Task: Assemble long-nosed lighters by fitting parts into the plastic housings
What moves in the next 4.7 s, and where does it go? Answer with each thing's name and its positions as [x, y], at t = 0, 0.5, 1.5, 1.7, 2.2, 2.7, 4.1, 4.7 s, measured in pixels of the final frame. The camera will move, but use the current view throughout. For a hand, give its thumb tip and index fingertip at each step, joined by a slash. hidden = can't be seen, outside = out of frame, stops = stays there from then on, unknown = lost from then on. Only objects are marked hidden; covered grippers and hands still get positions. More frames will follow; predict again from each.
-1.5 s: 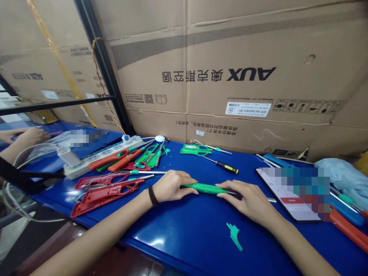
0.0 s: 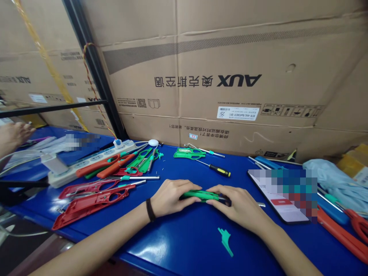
left hand: [200, 200]/[202, 191] [201, 199]/[204, 194] [200, 202]/[200, 197] [199, 202]/[199, 197] [197, 201]/[198, 194] [198, 201]/[198, 197] [184, 195]/[182, 191] [197, 201]/[202, 190]
right hand: [210, 201]/[206, 195] [210, 201]/[206, 196] [209, 202]/[204, 198] [209, 202]/[203, 198] [209, 202]/[206, 196] [206, 204]/[200, 199] [209, 204]/[205, 183] [210, 200]/[207, 198]

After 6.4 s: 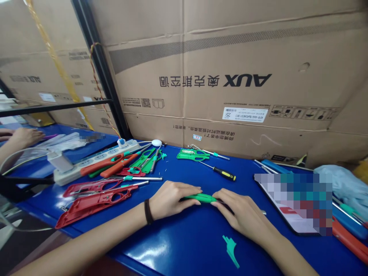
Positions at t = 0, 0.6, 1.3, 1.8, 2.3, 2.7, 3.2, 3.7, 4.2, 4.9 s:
green long-nosed lighter body with metal nozzle: [207, 200] [209, 203] [210, 207] [210, 197] [228, 213] [229, 215] [219, 227] [221, 235] [196, 205] [215, 190]
green plastic housing cover half: [201, 196] [201, 199] [203, 203] [200, 191] [216, 209] [217, 214] [210, 230] [214, 246] [187, 212] [208, 193]
left hand: [200, 204]/[205, 194] [202, 205]/[203, 200] [203, 208]/[204, 204] [198, 201]/[191, 193] [224, 220]/[205, 216] [225, 223]/[207, 222] [214, 234]/[199, 238] [225, 247]/[218, 246] [202, 188]/[204, 208] [210, 201]/[202, 204]
right hand: [215, 202]/[212, 203] [211, 207]/[208, 204] [213, 209]/[212, 212] [219, 199]/[214, 197] [234, 188]/[235, 207] [236, 188]/[237, 210] [224, 199]/[228, 221] [222, 210]/[228, 232] [206, 179]/[199, 190] [235, 163]/[226, 176]

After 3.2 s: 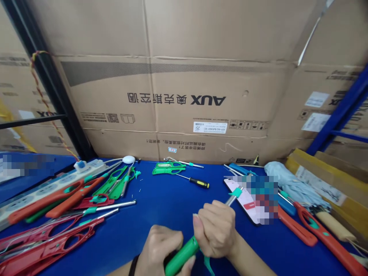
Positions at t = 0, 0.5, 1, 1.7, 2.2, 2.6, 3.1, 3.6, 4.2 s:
green long-nosed lighter body with metal nozzle: [194, 245] [196, 253] [170, 229] [190, 205] [187, 201] [188, 198] [184, 201] [180, 198] [181, 198]
green plastic housing cover half: [186, 251] [190, 267] [161, 240] [183, 211] [181, 205] [182, 202] [179, 204] [175, 202] [175, 202]
left hand: [190, 254]/[176, 264] [199, 266]/[195, 266] [175, 209]/[180, 227] [186, 219]/[179, 223] [177, 208]/[181, 206] [180, 207]/[183, 202] [177, 206]/[177, 210] stops
right hand: [196, 215]/[202, 236] [195, 227]/[203, 248] [177, 201]/[171, 213] [205, 175]/[199, 189] [198, 170]/[194, 188] [203, 167]/[197, 188] [200, 169]/[193, 190] unknown

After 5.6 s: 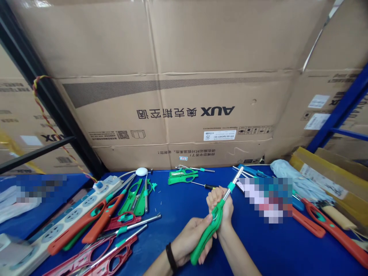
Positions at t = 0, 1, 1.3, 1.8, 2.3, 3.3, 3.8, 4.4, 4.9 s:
green long-nosed lighter body with metal nozzle: [216, 220] [209, 219] [208, 218] [212, 211] [215, 216] [212, 212] [214, 215] [216, 214] [219, 217]
green plastic housing cover half: [209, 231] [202, 226] [202, 223] [208, 216] [211, 220] [208, 213] [210, 216] [209, 218] [212, 224]
left hand: [211, 211]/[217, 238] [212, 213]/[212, 240] [212, 217]/[212, 239] [208, 225]/[208, 221] [213, 226]/[212, 212] [204, 217]/[205, 224] [206, 219]/[208, 227] [220, 227]/[212, 228] [217, 211]/[214, 240]
right hand: [219, 184]/[221, 202] [211, 189]/[221, 203] [212, 186]/[222, 201] [212, 187]/[214, 198] [219, 189]/[223, 200] unknown

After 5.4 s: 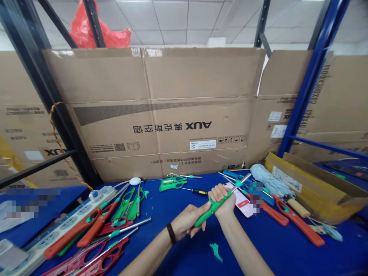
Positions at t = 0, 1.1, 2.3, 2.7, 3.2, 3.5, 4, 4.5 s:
green long-nosed lighter body with metal nozzle: [213, 208] hidden [196, 218] [194, 221] [195, 224] [196, 225] [192, 223] [191, 223]
green plastic housing cover half: [208, 214] hidden [190, 216] [188, 220] [187, 216] [187, 212] [188, 207] [188, 207]
right hand: [222, 187]/[227, 196] [207, 197]/[204, 212] [199, 222]/[196, 212] [197, 224]/[198, 222] [197, 214]/[196, 215] [197, 205]/[196, 207] [195, 226]/[196, 220] [194, 225]/[196, 221]

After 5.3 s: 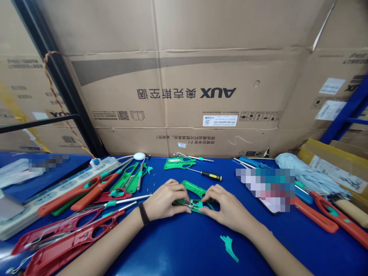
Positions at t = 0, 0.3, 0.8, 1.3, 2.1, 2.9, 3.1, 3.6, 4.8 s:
left hand: [193, 213]/[189, 205] [193, 212]/[190, 206] [193, 213]/[189, 205] [194, 214]/[189, 204] [194, 215]/[193, 206] [195, 212]/[199, 213] stops
right hand: [201, 209]/[203, 206] [200, 211]/[197, 203] [198, 213]/[193, 205] [197, 210]/[194, 210] [207, 207]/[208, 208] [207, 207]/[208, 212] [205, 206]/[208, 212] [210, 211]/[208, 214] [210, 213]/[209, 214]

